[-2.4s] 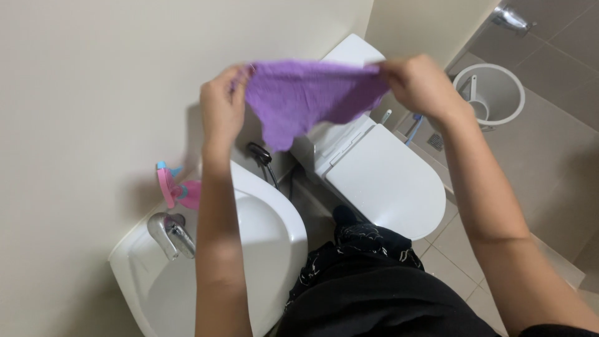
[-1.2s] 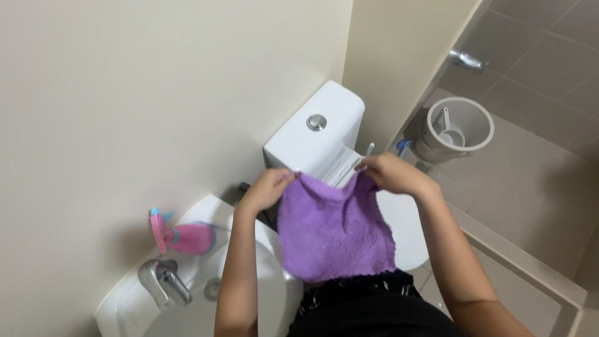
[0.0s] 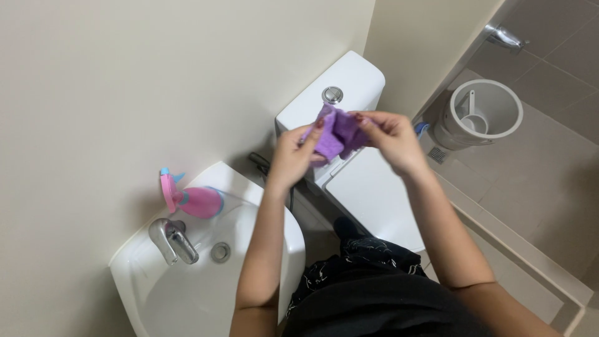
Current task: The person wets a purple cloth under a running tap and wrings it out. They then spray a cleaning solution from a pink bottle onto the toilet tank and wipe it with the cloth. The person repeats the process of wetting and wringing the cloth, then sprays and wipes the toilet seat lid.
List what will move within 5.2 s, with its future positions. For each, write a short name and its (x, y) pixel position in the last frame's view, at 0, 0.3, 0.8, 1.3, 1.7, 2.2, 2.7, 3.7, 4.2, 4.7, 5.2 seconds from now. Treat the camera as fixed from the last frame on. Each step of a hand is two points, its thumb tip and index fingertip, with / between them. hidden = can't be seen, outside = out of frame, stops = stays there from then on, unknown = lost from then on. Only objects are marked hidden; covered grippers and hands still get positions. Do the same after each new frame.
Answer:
purple cloth: (337, 134) (340, 131) (358, 138) (351, 154) (361, 163) (377, 142) (345, 143) (333, 182) (316, 171) (337, 167) (355, 175)
pink spray bottle: (192, 199) (192, 199) (192, 199) (192, 199) (192, 199) (192, 199) (192, 199) (192, 199) (192, 199) (192, 199) (195, 165)
left hand: (320, 128)/(329, 126) (319, 119)/(332, 107) (332, 129)/(320, 105) (353, 140)/(360, 118) (364, 156)/(358, 117) (319, 163)/(317, 156) (326, 152)/(346, 145) (351, 150)/(352, 134) (314, 148)/(325, 142) (328, 154)/(297, 158) (229, 177)/(188, 188)
right hand: (360, 122)/(351, 118) (339, 137)/(348, 102) (383, 122)/(376, 89) (381, 129)/(372, 105) (365, 141)/(359, 141) (396, 114)/(395, 111) (323, 180)/(320, 171) (318, 170)/(317, 153) (322, 157)/(321, 136) (341, 157)/(314, 158) (371, 158)/(350, 150)

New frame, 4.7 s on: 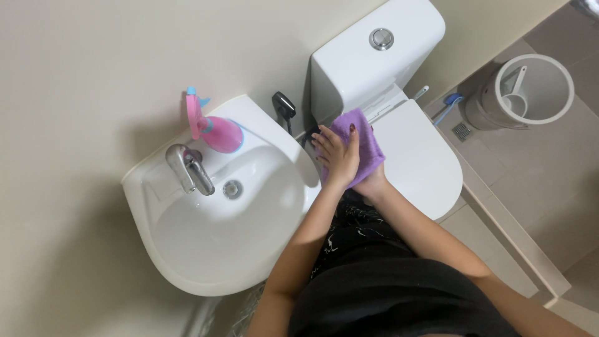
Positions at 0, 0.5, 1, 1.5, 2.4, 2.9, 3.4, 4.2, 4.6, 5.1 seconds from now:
purple cloth: (361, 145) (380, 156) (382, 156) (390, 159) (429, 170) (434, 163) (435, 163) (427, 141) (357, 93) (362, 78)
pink spray bottle: (214, 130) (218, 140) (222, 143) (239, 147) (338, 173) (356, 146) (355, 161) (336, 174) (348, 181) (344, 176)
left hand: (354, 129)/(318, 127) (245, 140)/(200, 147) (219, 121)/(195, 118) (236, 127)/(230, 109) (346, 123)/(348, 133) (366, 113)/(367, 110) (367, 113)/(368, 122) (325, 142)/(329, 141) (329, 161)/(330, 150) (323, 156)/(325, 148)
right hand: (369, 135)/(338, 131) (401, 141)/(379, 129) (406, 137)/(381, 125) (415, 140)/(391, 127) (455, 159)/(439, 143) (460, 151)/(443, 135) (462, 152)/(445, 135) (455, 124)/(433, 113) (340, 112)/(344, 87) (339, 89)/(349, 64)

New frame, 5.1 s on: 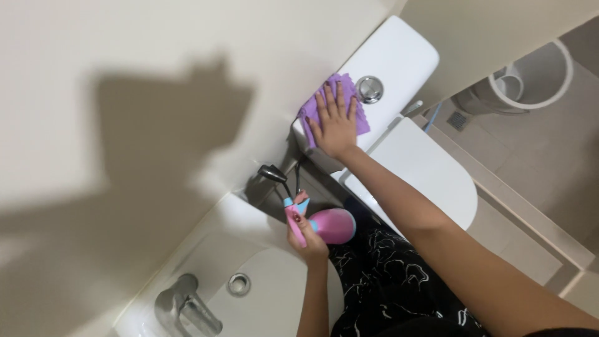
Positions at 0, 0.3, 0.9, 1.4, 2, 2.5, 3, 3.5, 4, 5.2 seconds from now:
purple cloth: (332, 109) (331, 116) (379, 63) (361, 130) (421, 56) (384, 41) (333, 116) (336, 175) (390, 198) (306, 245)
pink spray bottle: (324, 225) (340, 213) (353, 198) (368, 185) (381, 181) (360, 193) (353, 208) (329, 197) (321, 142) (285, 223)
left hand: (295, 214)/(299, 197) (302, 212)/(303, 194) (303, 207)/(301, 189) (307, 200)/(308, 185) (311, 202)/(312, 184) (306, 208)/(309, 192) (304, 212)/(306, 193) (287, 185)/(288, 170) (306, 109)/(294, 90) (271, 221)/(305, 200)
right hand: (308, 124)/(315, 94) (312, 132)/(319, 102) (362, 68)/(376, 43) (342, 138)/(376, 123) (418, 57)/(444, 56) (351, 52)/(366, 23) (316, 140)/(310, 119) (348, 178)/(339, 176) (416, 186)/(394, 178) (315, 275)/(309, 257)

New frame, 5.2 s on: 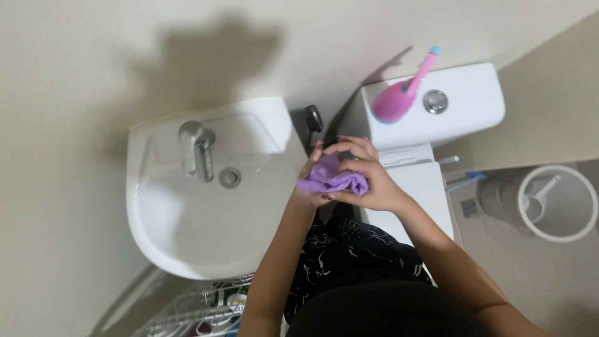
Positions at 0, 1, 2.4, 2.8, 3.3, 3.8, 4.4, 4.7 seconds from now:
purple cloth: (332, 178) (281, 146) (278, 167) (262, 160) (277, 152) (254, 139) (245, 148) (275, 146)
left hand: (313, 147)/(347, 149) (308, 185)/(309, 173) (330, 189)/(308, 182) (322, 175)/(314, 173) (303, 177)/(307, 168) (218, 132)/(257, 116) (218, 125)/(228, 118) (276, 146)/(262, 152)
right hand: (331, 199)/(337, 181) (254, 141)/(258, 148) (231, 161)/(260, 163) (252, 165)/(271, 169) (241, 136)/(256, 163) (233, 136)/(246, 132) (233, 162)/(250, 158) (282, 115)/(283, 136)

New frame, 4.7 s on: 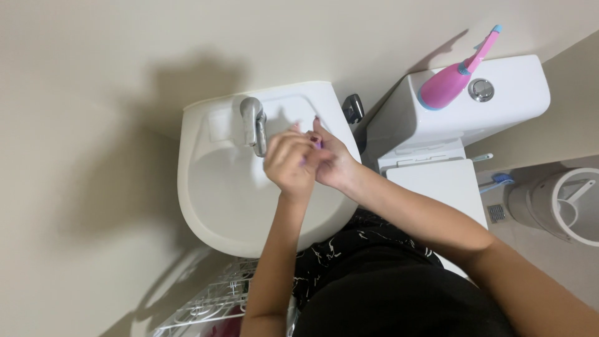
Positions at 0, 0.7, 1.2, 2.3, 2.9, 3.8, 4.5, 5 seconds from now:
purple cloth: (315, 145) (319, 178) hidden (318, 135) (326, 139) (368, 137) (362, 159) (383, 115)
left hand: (323, 142)/(307, 148) (365, 205)/(343, 193) (344, 181)/(347, 173) (313, 146)/(297, 129) (283, 128)/(279, 121) (353, 185)/(318, 125) (368, 171)/(361, 123) (344, 156)/(353, 142)
right hand: (319, 117)/(320, 137) (276, 171)/(304, 174) (274, 166)/(290, 177) (347, 126)/(329, 115) (370, 140)/(375, 129) (364, 126)/(375, 123) (367, 139)/(340, 150) (377, 109)/(397, 112)

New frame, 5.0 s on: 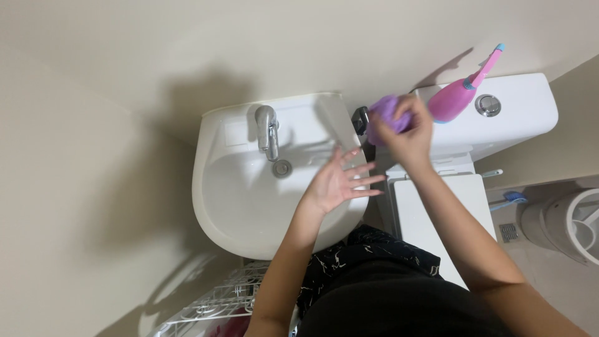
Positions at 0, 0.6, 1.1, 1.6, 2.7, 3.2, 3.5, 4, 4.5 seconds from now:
purple cloth: (387, 118) (354, 146) (353, 144) (335, 156) (342, 178) (340, 156) (338, 143) (336, 118) (335, 170)
left hand: (348, 157)/(358, 144) (339, 121)/(344, 134) (360, 161)/(348, 156) (327, 129)/(359, 133) (368, 201)/(363, 199) (356, 189)/(360, 183) (358, 186)/(361, 181) (318, 136)/(308, 108) (331, 114)/(359, 122)
right hand: (381, 111)/(401, 115) (361, 140)/(365, 140) (352, 123)/(350, 124) (339, 193)/(338, 185) (294, 160)/(328, 164) (286, 171)/(308, 178) (286, 166)/(310, 175) (335, 106)/(339, 94) (307, 213)/(321, 186)

